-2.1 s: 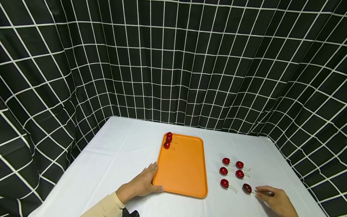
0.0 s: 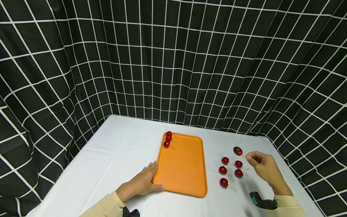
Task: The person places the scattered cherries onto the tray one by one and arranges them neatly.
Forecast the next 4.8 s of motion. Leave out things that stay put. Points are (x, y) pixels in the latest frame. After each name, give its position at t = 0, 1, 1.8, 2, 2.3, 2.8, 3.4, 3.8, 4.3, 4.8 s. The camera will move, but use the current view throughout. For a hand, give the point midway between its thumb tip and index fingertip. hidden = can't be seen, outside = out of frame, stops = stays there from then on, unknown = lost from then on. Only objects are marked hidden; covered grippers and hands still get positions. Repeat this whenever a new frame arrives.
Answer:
dark maroon cherry: (237, 151) (186, 131) (167, 146) (166, 148) stops
right hand: (249, 157) (198, 136) (178, 149) (177, 151) (176, 151) (175, 151) (188, 142) (213, 145) (236, 165) (234, 183)

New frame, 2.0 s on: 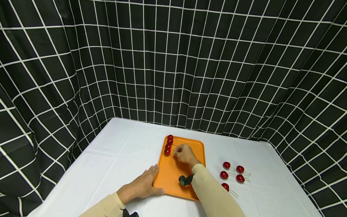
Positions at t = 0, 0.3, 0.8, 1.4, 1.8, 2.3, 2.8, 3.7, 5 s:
red cherry: (226, 187) (226, 187) (226, 187) (226, 187) (226, 187) (226, 187) (226, 187) (228, 187) (201, 146)
right hand: (178, 154) (177, 154) (176, 154) (189, 145) (214, 149) (237, 169) (236, 188) (238, 190) (212, 148)

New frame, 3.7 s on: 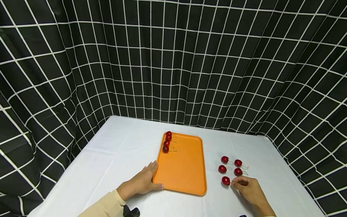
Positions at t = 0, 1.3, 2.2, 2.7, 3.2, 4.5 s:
red cherry: (226, 181) (199, 142) (174, 138) (166, 149) (165, 155) (164, 155)
right hand: (236, 184) (209, 143) (183, 140) (176, 149) (174, 155) (182, 142)

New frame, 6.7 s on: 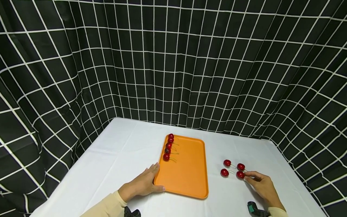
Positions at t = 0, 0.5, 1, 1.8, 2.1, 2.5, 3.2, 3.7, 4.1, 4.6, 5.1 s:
red cherry: (240, 175) (240, 174) (238, 159) (200, 140) (184, 140) (171, 144) (165, 157) (165, 163) stops
right hand: (248, 176) (250, 176) (247, 161) (209, 141) (193, 142) (179, 145) (174, 158) (173, 163) (172, 164) (176, 160) (187, 147)

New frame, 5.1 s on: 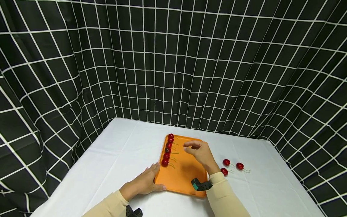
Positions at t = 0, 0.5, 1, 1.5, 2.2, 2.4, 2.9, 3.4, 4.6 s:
red cherry: (224, 172) (224, 172) (224, 172) (224, 172) (224, 172) (224, 170) (232, 154) (223, 137) (176, 141)
right hand: (187, 147) (218, 141) (235, 155) (233, 167) (232, 172) (233, 172) (239, 156) (232, 139) (185, 142)

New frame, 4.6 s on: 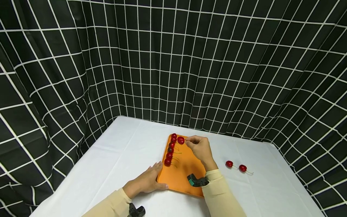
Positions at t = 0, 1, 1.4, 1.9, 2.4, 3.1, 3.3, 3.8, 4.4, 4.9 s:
red cherry: (181, 140) (168, 164) (166, 168) stops
right hand: (189, 142) (177, 165) (175, 168) (174, 168) (184, 156) (225, 131) (238, 131) (260, 141) (254, 165) (251, 171)

